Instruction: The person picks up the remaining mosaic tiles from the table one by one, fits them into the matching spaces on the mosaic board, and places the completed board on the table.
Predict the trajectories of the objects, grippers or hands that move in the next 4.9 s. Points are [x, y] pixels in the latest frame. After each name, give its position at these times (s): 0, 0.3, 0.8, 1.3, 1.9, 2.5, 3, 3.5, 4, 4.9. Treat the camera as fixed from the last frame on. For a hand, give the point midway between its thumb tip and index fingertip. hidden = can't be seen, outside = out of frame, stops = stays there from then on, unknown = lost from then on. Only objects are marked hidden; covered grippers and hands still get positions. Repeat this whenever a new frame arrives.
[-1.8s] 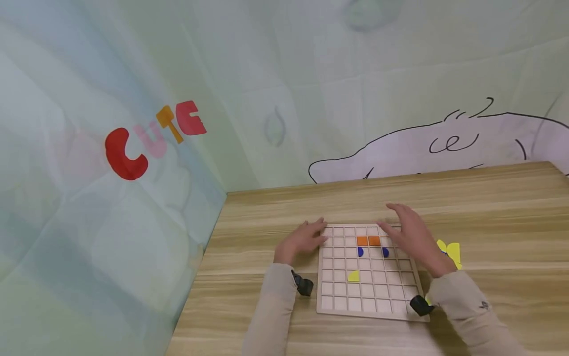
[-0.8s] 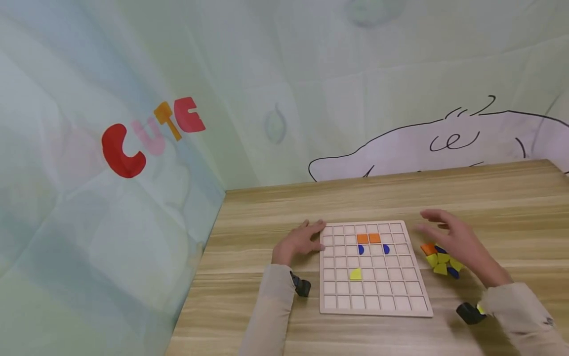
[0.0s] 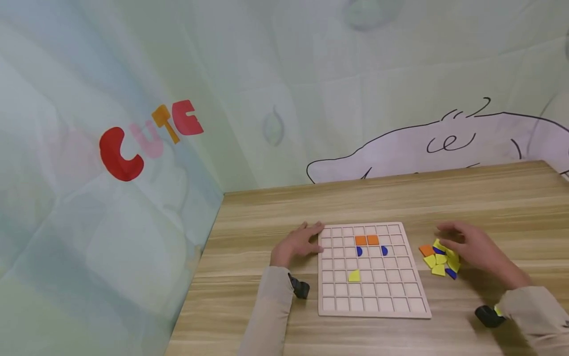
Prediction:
yellow quarter-circle tile: [438, 244] [438, 244] [438, 243] [438, 244] [438, 244] [430, 237] [421, 234] [406, 237] [393, 245] [374, 265]
right hand: [423, 235] [426, 242] [425, 243] [423, 244] [423, 245] [417, 238] [408, 235] [394, 238] [380, 245] [362, 265]

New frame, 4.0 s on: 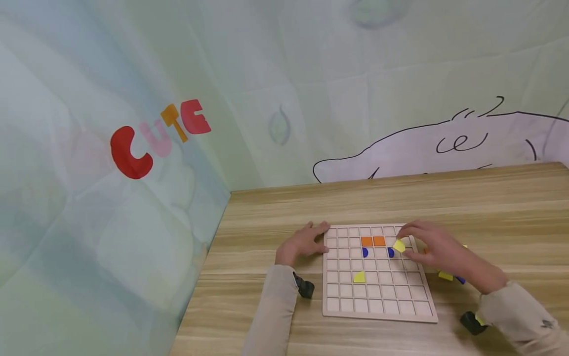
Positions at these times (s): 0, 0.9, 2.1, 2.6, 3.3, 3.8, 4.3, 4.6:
yellow quarter-circle tile: [399, 246] [379, 266] [371, 278] stops
right hand: [386, 246] [367, 266] [362, 278] [361, 277] [385, 259] [416, 257] [422, 261] [416, 263]

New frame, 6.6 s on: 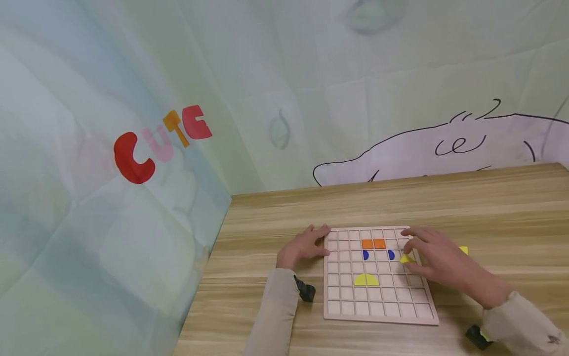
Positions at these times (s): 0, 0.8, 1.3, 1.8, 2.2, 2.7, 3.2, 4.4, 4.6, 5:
yellow quarter-circle tile: [405, 259] [385, 271] [372, 277] [362, 287] [361, 290] stops
right hand: [391, 260] [371, 273] [360, 278] [349, 288] [349, 287] [350, 289] [349, 288] [369, 272] [382, 268] [415, 261]

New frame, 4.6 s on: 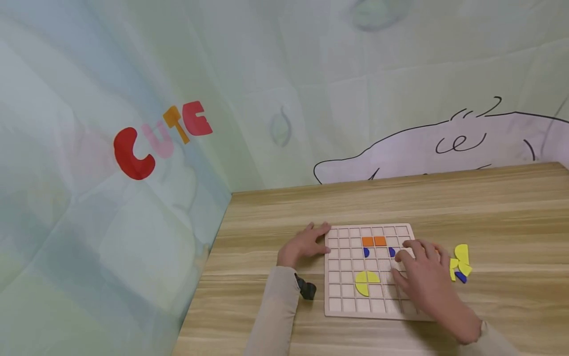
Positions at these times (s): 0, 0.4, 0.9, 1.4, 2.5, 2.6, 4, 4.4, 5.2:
yellow quarter-circle tile: [453, 263] [453, 263] [453, 263] [451, 263] [447, 264] [449, 259] [386, 281] [377, 290] [374, 289]
right hand: [383, 265] [415, 259] [441, 262] [439, 263] [435, 264] [435, 260] [374, 283] [366, 292] [364, 297]

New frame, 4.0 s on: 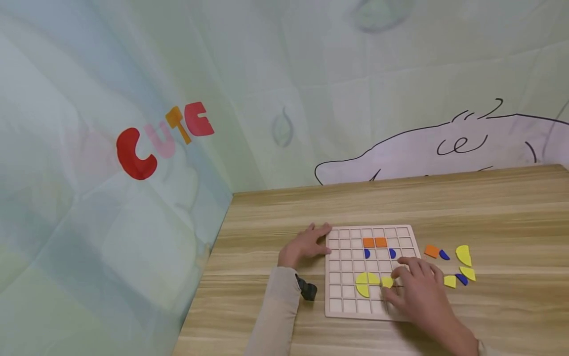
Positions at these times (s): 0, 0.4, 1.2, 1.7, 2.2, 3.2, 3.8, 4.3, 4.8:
yellow quarter-circle tile: [387, 282] [378, 291] stops
blue half-circle tile: [461, 279] [461, 279] [461, 279] [461, 279] hidden hidden hidden [406, 258] [382, 260]
right hand: [375, 284] [367, 293] [365, 298] [369, 292] [418, 258] [448, 273] [423, 258] [393, 252] [372, 254]

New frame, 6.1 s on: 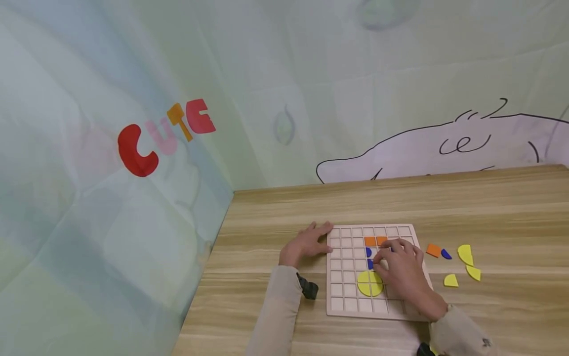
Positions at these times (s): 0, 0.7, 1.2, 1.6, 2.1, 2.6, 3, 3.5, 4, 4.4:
yellow quarter-circle tile: [451, 281] [451, 281] [451, 281] [451, 281] [452, 280] [451, 279] [451, 280] [437, 271] [405, 272] [391, 275]
right hand: [363, 263] [379, 258] [406, 262] [426, 271] [434, 276] [435, 278] [434, 278] [420, 270] [390, 272] [376, 275]

